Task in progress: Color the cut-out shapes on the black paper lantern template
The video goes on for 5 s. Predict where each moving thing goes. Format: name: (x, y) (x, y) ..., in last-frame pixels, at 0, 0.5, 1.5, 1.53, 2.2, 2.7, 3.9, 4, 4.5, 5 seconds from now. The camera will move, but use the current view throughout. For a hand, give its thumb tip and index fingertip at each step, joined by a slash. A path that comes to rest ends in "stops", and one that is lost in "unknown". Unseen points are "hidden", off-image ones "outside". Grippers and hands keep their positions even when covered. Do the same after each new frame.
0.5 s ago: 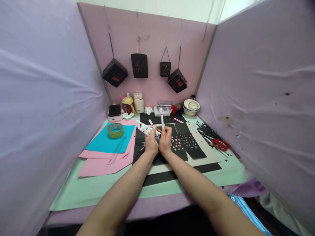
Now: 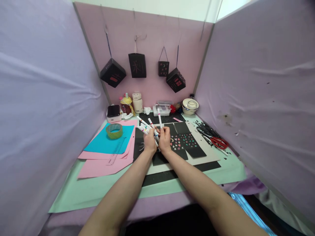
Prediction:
bunch of white markers: (148, 130) (152, 129) (148, 126) (148, 127) (152, 129) (155, 130) (154, 137) (153, 138) (141, 131) (142, 132)
white marker with pink band: (160, 123) (162, 121) (154, 125) (154, 125) hidden hidden hidden hidden hidden hidden
left hand: (155, 129)/(156, 127) (160, 128)/(158, 129) (156, 128)/(154, 126) (157, 128)/(154, 126) (161, 131)/(156, 125) (163, 135)/(162, 129) (161, 134)/(163, 131) (160, 137)/(164, 134) (141, 125)/(141, 125) (145, 124)/(146, 126)
right hand: (163, 129)/(162, 131) (164, 129)/(163, 130) (157, 135)/(153, 133) (156, 136)/(153, 133) (152, 144)/(153, 134) (153, 144)/(152, 135) (152, 142)/(149, 141) (150, 144)/(149, 143) (147, 141)/(150, 137) (153, 139)/(152, 138)

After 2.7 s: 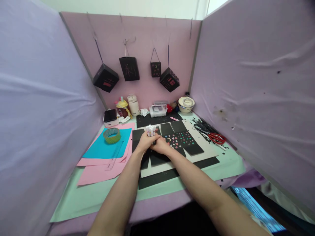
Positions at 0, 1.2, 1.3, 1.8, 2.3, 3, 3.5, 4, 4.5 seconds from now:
bunch of white markers: (151, 132) (150, 138) (149, 140) (137, 134) (138, 135) (138, 137) (140, 137) (145, 140) (154, 147)
white marker with yellow-green band: hidden hidden hidden hidden hidden hidden hidden (148, 129) (166, 133)
left hand: (159, 136)/(158, 130) (156, 135)/(159, 132) (156, 138)/(160, 135) (137, 128)/(137, 128) (141, 127)/(142, 128) (139, 127)/(140, 131) (143, 128)/(143, 132) (150, 131)/(150, 133) (164, 142)/(161, 143)
right hand: (150, 145)/(149, 136) (148, 144)/(146, 143) (147, 146)/(146, 145) (144, 143)/(147, 139) (149, 140)/(148, 139) (150, 141)/(149, 139) (148, 142)/(148, 142) (156, 134)/(156, 139) (164, 129)/(164, 135)

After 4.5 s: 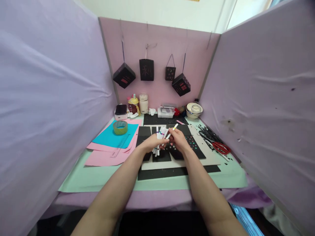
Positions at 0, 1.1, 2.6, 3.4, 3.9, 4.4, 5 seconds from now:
bunch of white markers: (158, 142) (182, 161) stops
white marker with yellow-green band: (172, 132) (196, 134) (189, 138) stops
left hand: (168, 140)/(166, 140) (181, 159)/(182, 161) stops
right hand: (171, 128)/(169, 133) (190, 134)/(191, 135) (187, 138)/(186, 141) stops

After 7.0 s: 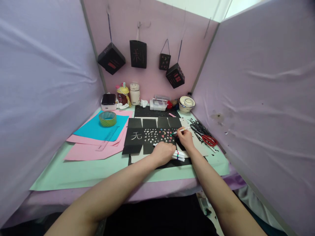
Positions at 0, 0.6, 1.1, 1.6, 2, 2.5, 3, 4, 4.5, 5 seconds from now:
right hand: (179, 131)/(178, 133) (179, 131)/(178, 134) (179, 131)/(178, 134) (178, 131)/(178, 134) (178, 131)/(177, 133) (178, 131)/(177, 134) (178, 132)/(178, 134) (179, 131)/(178, 134) (184, 128)/(183, 131) (171, 132)/(169, 133)

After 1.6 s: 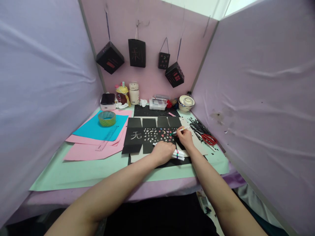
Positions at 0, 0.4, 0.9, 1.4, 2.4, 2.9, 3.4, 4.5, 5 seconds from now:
white marker with yellow-green band: (181, 130) (181, 131) (181, 131) (181, 131) (181, 131) (186, 128) (175, 130) (171, 133) (172, 133)
right hand: (178, 130)/(177, 133) (177, 130)/(177, 133) (178, 130)/(177, 133) (178, 131)/(177, 133) (178, 130)/(177, 133) (184, 127)/(182, 130) (171, 131)/(168, 132) (168, 133)/(166, 135) (168, 134)/(166, 136)

